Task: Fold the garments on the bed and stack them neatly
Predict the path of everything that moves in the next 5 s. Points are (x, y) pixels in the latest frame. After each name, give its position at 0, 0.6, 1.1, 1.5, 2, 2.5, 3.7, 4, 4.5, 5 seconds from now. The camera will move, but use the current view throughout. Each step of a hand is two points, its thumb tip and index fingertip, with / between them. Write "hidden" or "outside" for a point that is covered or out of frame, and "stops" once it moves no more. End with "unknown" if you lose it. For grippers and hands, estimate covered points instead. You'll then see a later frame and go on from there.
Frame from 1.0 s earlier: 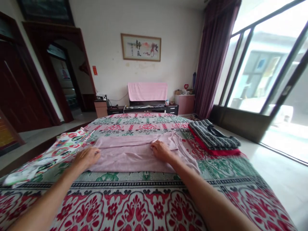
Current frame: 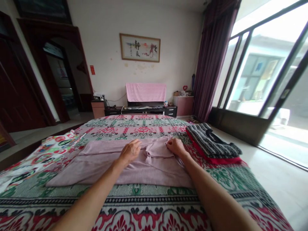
light pink shirt: (135, 163) (131, 163) (129, 163) (130, 163) (130, 163) (132, 164) (132, 162) (130, 161) stops
left hand: (139, 146)/(143, 143) (156, 149)/(154, 147) (156, 149)/(154, 146) (156, 149)/(154, 147) (156, 150)/(154, 144) (157, 150)/(157, 147) (144, 153)/(148, 154) (147, 157)/(145, 160) (146, 157)/(147, 152) (146, 157)/(147, 158)
right hand: (169, 144)/(168, 146) (170, 144)/(169, 145) (174, 143)/(172, 143) (169, 137)/(171, 143) (169, 134)/(171, 135) (172, 136)/(171, 132) (169, 151)/(166, 149) (162, 152)/(158, 148) (156, 153)/(153, 154) (157, 152)/(155, 153)

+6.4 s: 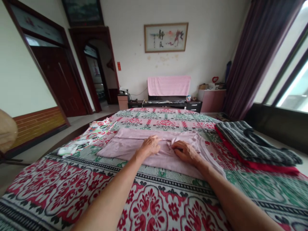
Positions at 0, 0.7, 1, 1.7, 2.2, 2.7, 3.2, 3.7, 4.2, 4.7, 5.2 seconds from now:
light pink shirt: (160, 153) (157, 149) (157, 148) (157, 147) (157, 147) (156, 147) (155, 150) (154, 151) (154, 149) stops
left hand: (157, 146)/(161, 141) (107, 147)/(108, 148) (104, 145)/(105, 147) (105, 144)/(104, 147) (111, 141)/(113, 140) (110, 139)/(111, 138) (142, 158)/(140, 144) (144, 159)/(144, 143) (161, 169)/(163, 156) (171, 144)/(168, 146) (168, 143)/(169, 146)
right hand: (177, 150)/(172, 150) (166, 154)/(163, 154) (165, 154)/(163, 154) (165, 154)/(163, 154) (166, 154)/(163, 154) (167, 151)/(164, 150) (170, 151)/(168, 155) (176, 140)/(172, 141) (178, 148)/(175, 149) (182, 144)/(180, 147) (180, 145)/(176, 146)

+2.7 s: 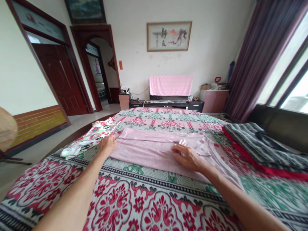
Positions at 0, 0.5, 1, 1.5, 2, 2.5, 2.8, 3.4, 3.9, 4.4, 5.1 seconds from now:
light pink shirt: (164, 150) (162, 153) (161, 153) (161, 151) (159, 151) (159, 151) (157, 150) (158, 150) (157, 151) (165, 155) (165, 150)
left hand: (115, 140)/(115, 139) (149, 160)/(146, 145) (151, 161)/(150, 144) (170, 173)/(171, 158) (179, 146)/(175, 149) (175, 145)/(176, 148) (175, 147)/(175, 149) (174, 152)/(172, 155) (175, 148)/(176, 147) (170, 150)/(169, 151) (110, 148)/(109, 152)
right hand: (176, 154)/(173, 153) (178, 154)/(177, 158) (185, 143)/(181, 143) (186, 151)/(183, 151) (191, 146)/(188, 149) (188, 147)/(184, 148) (187, 147)/(183, 145) (184, 150)/(180, 148) (183, 150)/(178, 148) (178, 150)/(177, 150) (176, 151)/(174, 151)

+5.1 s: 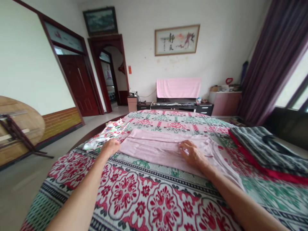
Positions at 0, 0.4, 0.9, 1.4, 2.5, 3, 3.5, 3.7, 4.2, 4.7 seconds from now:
light pink shirt: (169, 150) (169, 149) (169, 148) (171, 150) (173, 150) (171, 150) (172, 148) (174, 149) (183, 152) (183, 152)
left hand: (121, 145)/(121, 149) (116, 153)/(116, 154) (114, 153)/(115, 154) (128, 148)/(127, 145) (119, 146)/(117, 149) (120, 146)/(118, 148) (123, 144)/(123, 144) (132, 141)/(134, 141) (151, 157)/(156, 153) (155, 156)/(157, 156)
right hand: (180, 151)/(178, 150) (170, 163)/(169, 165) (171, 162)/(171, 167) (165, 164)/(161, 160) (137, 138)/(133, 136) (124, 136)/(128, 133) (134, 124)/(136, 125) (143, 125)/(142, 125) (160, 135)/(160, 135) (161, 137)/(161, 130)

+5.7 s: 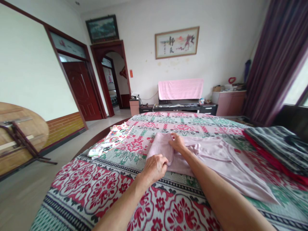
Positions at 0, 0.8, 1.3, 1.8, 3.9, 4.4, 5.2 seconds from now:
light pink shirt: (197, 157) (193, 156) (193, 157) (201, 160) (203, 160) (182, 156) (177, 158)
left hand: (166, 163)/(168, 164) (151, 156)/(146, 160) (153, 156)/(150, 159) (187, 153)/(187, 152) (182, 162)/(179, 162) (159, 150)/(157, 148) (153, 157)/(150, 157)
right hand: (171, 142)/(170, 134) (162, 139)/(160, 139) (155, 136)/(156, 135) (184, 130)/(184, 130) unknown

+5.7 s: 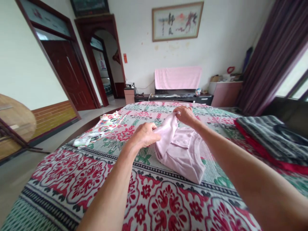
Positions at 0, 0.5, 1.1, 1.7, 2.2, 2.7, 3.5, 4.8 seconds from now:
light pink shirt: (177, 146) (187, 145) (185, 146) (187, 150) (187, 153) (186, 149) (185, 137) (170, 146)
left hand: (157, 138)/(156, 136) (188, 157)/(191, 156) (197, 169)/(198, 165) (194, 155)/(187, 142) (196, 169)/(183, 146) (196, 184)/(197, 165) (170, 142)/(173, 145) (145, 137)/(143, 135)
right hand: (177, 114)/(173, 114) (198, 130)/(193, 127) (202, 133)/(196, 131) (193, 129)/(188, 127) (183, 135)/(181, 131) (197, 129)/(200, 138) (197, 127)/(194, 128) (193, 130)/(193, 133)

